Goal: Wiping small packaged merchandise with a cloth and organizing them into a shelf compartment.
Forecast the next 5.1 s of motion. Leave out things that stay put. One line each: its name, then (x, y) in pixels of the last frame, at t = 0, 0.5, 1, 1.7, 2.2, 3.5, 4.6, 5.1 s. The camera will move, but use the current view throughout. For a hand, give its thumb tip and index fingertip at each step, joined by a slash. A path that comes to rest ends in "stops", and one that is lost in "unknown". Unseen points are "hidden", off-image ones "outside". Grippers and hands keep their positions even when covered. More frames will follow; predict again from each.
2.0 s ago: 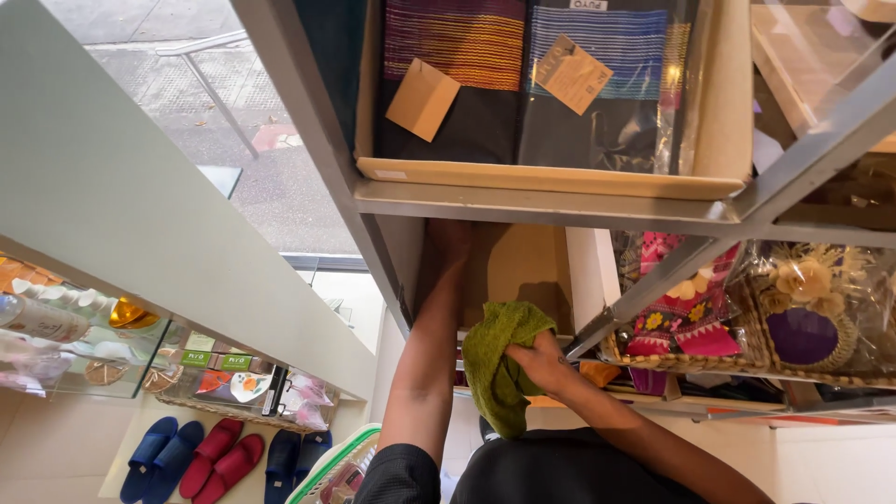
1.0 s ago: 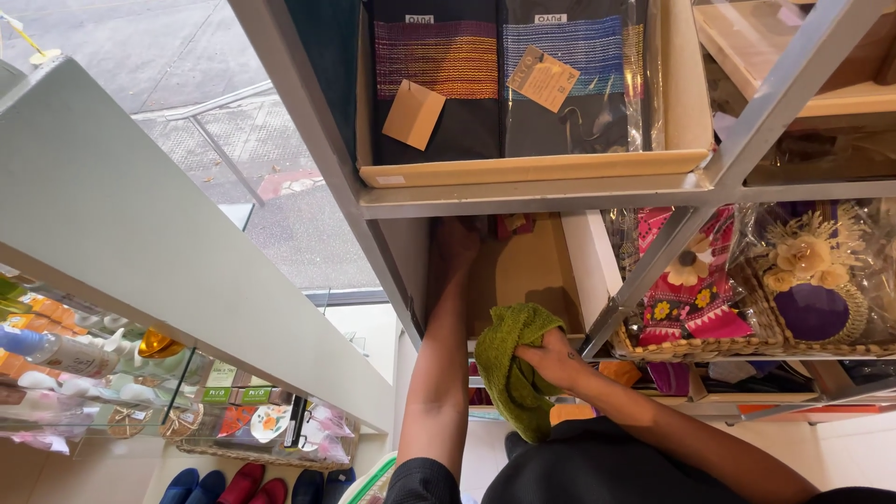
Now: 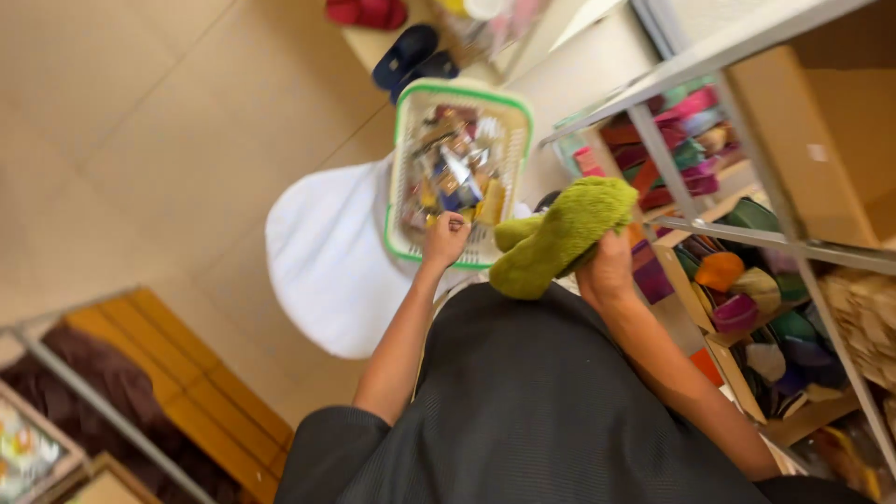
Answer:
green fluffy cloth: (563, 235) (542, 239) (545, 239) (559, 253) (514, 231) (642, 258) (567, 257) (560, 276)
yellow pouch in clear wrap: hidden (435, 207) (425, 214) (418, 208) (400, 213) (493, 250) (511, 317) (482, 211)
left hand: (470, 221)/(463, 216) (465, 222)/(460, 213) (426, 226)/(423, 227) (439, 218)/(431, 226) (411, 231)/(401, 231) (456, 261)/(480, 227) (543, 341)/(535, 253) (435, 271)/(504, 220)
right hand: (602, 216)/(591, 192) (572, 218)/(565, 197) (573, 224)/(568, 204) (592, 236)/(590, 218) (504, 246)/(497, 217) (583, 249)/(585, 189) (466, 276)/(468, 228) (465, 314)/(460, 279)

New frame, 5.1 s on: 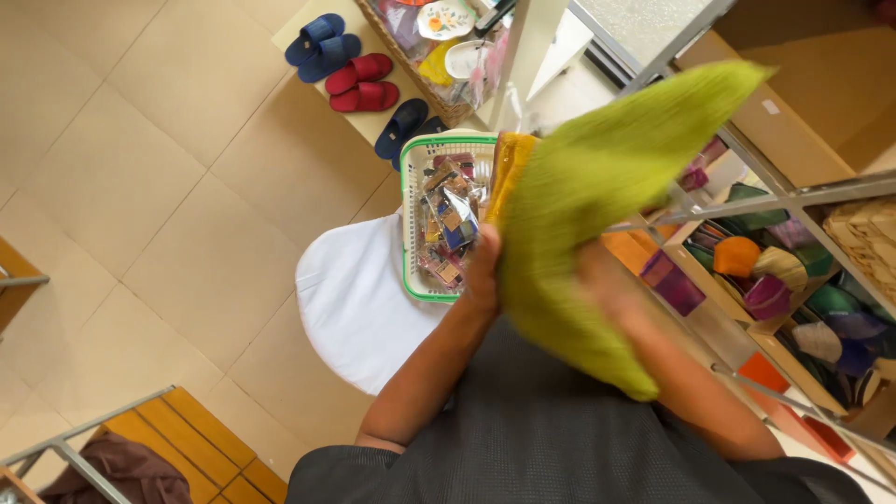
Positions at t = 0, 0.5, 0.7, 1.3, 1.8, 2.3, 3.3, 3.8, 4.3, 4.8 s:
green fluffy cloth: (595, 210) (633, 264) (668, 258) (740, 236) (736, 228) (735, 221) (582, 236) (508, 262) (553, 309) (603, 308)
yellow pouch in clear wrap: (512, 168) (664, 178) (715, 155) outside outside outside hidden hidden hidden hidden
blue pouch in clear wrap: (455, 221) (455, 221) (455, 221) (455, 221) (455, 221) (455, 221) (455, 221) (455, 221) (461, 196) (475, 211)
left hand: (481, 230)/(531, 186) (631, 235)/(631, 138) (679, 179)/(680, 108) (891, 66)/outside outside outside/(893, 39) (643, 171)/(631, 173) (444, 237)/(434, 235) (458, 213)/(453, 221) (449, 234)/(443, 227)
right hand: (514, 272)/(505, 235) (609, 252)/(628, 202) (651, 232)/(672, 192) (781, 208)/(788, 195) (753, 208)/(761, 194) (747, 201)/(748, 192) (633, 178)/(609, 180) (517, 213)/(500, 225) (581, 272)/(562, 275) (687, 302)/(638, 268)

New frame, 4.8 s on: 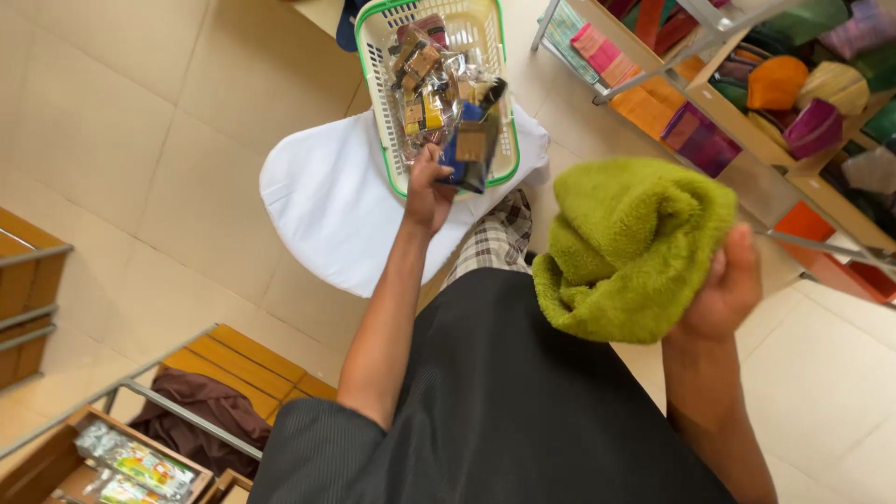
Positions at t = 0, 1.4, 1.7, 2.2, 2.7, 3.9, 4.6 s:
green fluffy cloth: (634, 249) (646, 408) (619, 424) (718, 424) (651, 390) (627, 228) outside
blue pouch in clear wrap: (472, 143) (698, 408) (647, 403) (625, 396) (630, 484) (657, 134) outside
left hand: (447, 176)/(439, 169) (670, 484)/(686, 377) (607, 420)/(617, 316) (581, 419)/(611, 309) (556, 474)/(629, 407) (606, 166)/(604, 134) outside
right hand: (743, 233)/(675, 194) (644, 374)/(661, 315) (638, 380)/(641, 334) (665, 470)/(698, 414) (706, 341)/(674, 302) (673, 174)/(669, 145) outside

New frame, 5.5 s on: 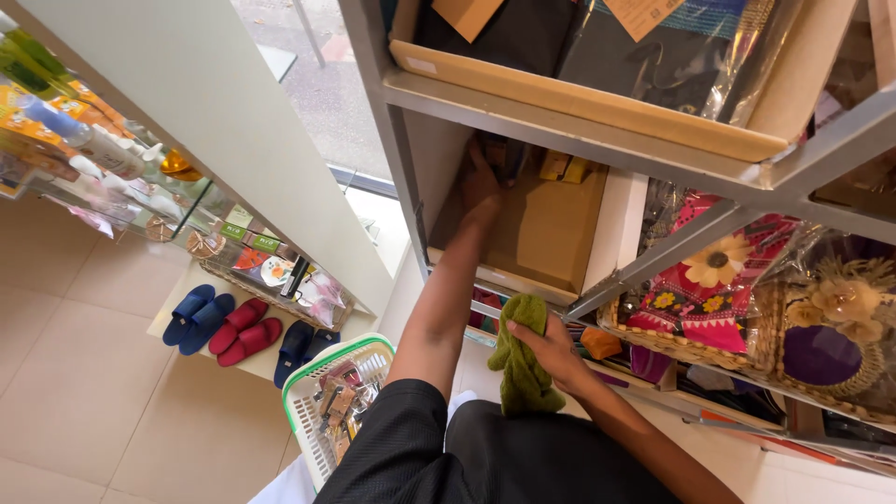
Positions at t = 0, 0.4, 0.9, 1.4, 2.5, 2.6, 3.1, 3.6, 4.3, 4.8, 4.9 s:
green fluffy cloth: (522, 357) (505, 347) (403, 458) (403, 477) (413, 486) (381, 499) (284, 480) (350, 388) (335, 475) (312, 432) (260, 430)
blue pouch in clear wrap: (501, 158) (453, 138) stops
pink pouch in clear wrap: (339, 461) (339, 461) (339, 461) (326, 444) (305, 491) (297, 493) (313, 502) (289, 490) (295, 439) (254, 462) (262, 468)
left hand: (514, 167)/(478, 139) (508, 215)/(480, 183) (354, 435)/(348, 430) (340, 440)/(309, 460) outside/(299, 480) outside/(283, 472) (286, 476)/(333, 437) (255, 494)/(308, 442) (263, 448)/(271, 409) (225, 478)/(256, 421) (294, 469)/(319, 420)
right hand: (511, 323)/(509, 317) (505, 312)/(499, 306) (397, 417)/(384, 432) (407, 433)/(396, 439) (448, 486)/(426, 452) outside/(388, 456) (263, 486)/(267, 450) (341, 311)/(337, 312) (313, 421)/(313, 402) (323, 496)/(322, 418) outside/(275, 448)

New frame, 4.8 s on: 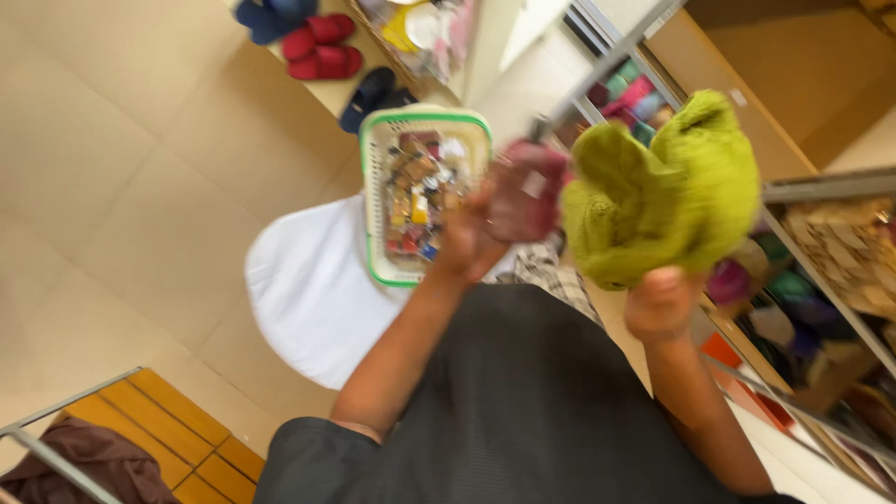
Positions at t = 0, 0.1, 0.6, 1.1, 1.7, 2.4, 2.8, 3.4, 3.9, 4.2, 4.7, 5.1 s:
green fluffy cloth: (661, 193) (594, 157) (543, 212) (565, 191) (687, 251) (738, 241) (734, 238) (567, 255) (504, 283) (498, 299) (500, 203) (456, 184)
pink pouch in clear wrap: (525, 190) (522, 202) (511, 251) (623, 235) (848, 105) outside outside hidden hidden hidden hidden hidden
yellow pouch in clear wrap: (472, 214) (472, 214) (472, 214) (472, 214) (472, 214) (472, 214) (472, 214) (472, 214) (472, 214) (443, 208) (442, 218) (446, 215)
left hand: (494, 186)/(535, 153) (537, 224)/(569, 196) (504, 256)/(520, 214) (592, 252)/(611, 204) (793, 177)/(787, 50) (846, 131)/(879, 46) (872, 136)/outside (566, 202)/(559, 183) (441, 251)/(436, 235) (453, 235)/(444, 226) (438, 236)/(447, 202) (458, 240)/(475, 206)
right hand: (646, 261)/(662, 187) (561, 264)/(582, 188) (574, 165)/(545, 166) (647, 196)/(594, 191) (750, 234)/(731, 209) (784, 219)/(766, 205) (784, 218)/(770, 203) (594, 226)/(565, 210) (523, 258)/(502, 252) (524, 277)/(508, 265) (499, 230)/(516, 181) (433, 226)/(450, 179)

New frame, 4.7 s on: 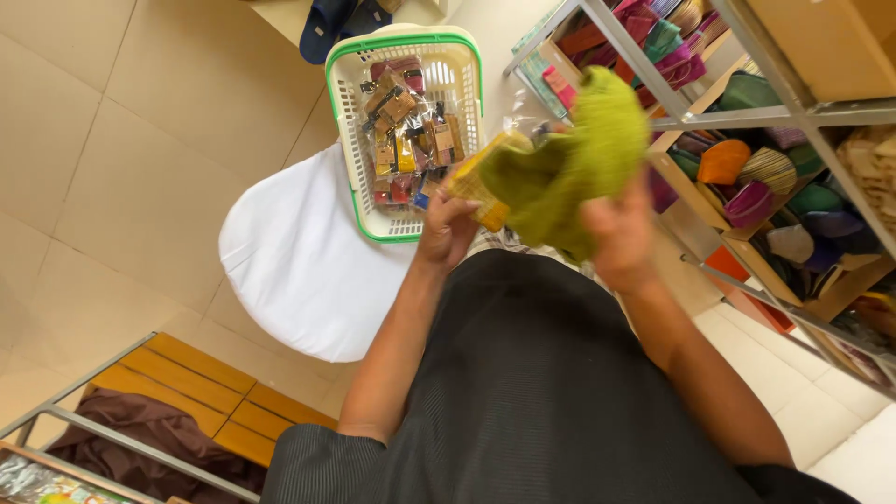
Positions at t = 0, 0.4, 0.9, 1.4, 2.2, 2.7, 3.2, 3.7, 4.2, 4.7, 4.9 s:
green fluffy cloth: (574, 165) (508, 147) (688, 91) (629, 149) (578, 158) (686, 142) (662, 228) (766, 177) (758, 185) (752, 196) (759, 193)
yellow pouch in clear wrap: (483, 182) (494, 180) (511, 178) (576, 164) (588, 201) (596, 223) (620, 174) (725, 70) outside outside outside
left hand: (480, 202)/(481, 156) (509, 207)/(521, 159) (509, 222)/(500, 151) (565, 238)/(524, 141) (534, 184)/(555, 153) (573, 222)/(593, 203) (646, 180)/(656, 136) (759, 84)/(753, 26) outside outside outside
right hand: (582, 205)/(588, 128) (486, 206)/(498, 140) (740, 94)/(729, 71) (604, 151)/(607, 108) (549, 220)/(613, 131) (750, 118)/(726, 87) (693, 193)/(695, 164) (773, 151)/(794, 126) (774, 159)/(791, 133) (762, 172)/(770, 144) (766, 168)/(783, 138)

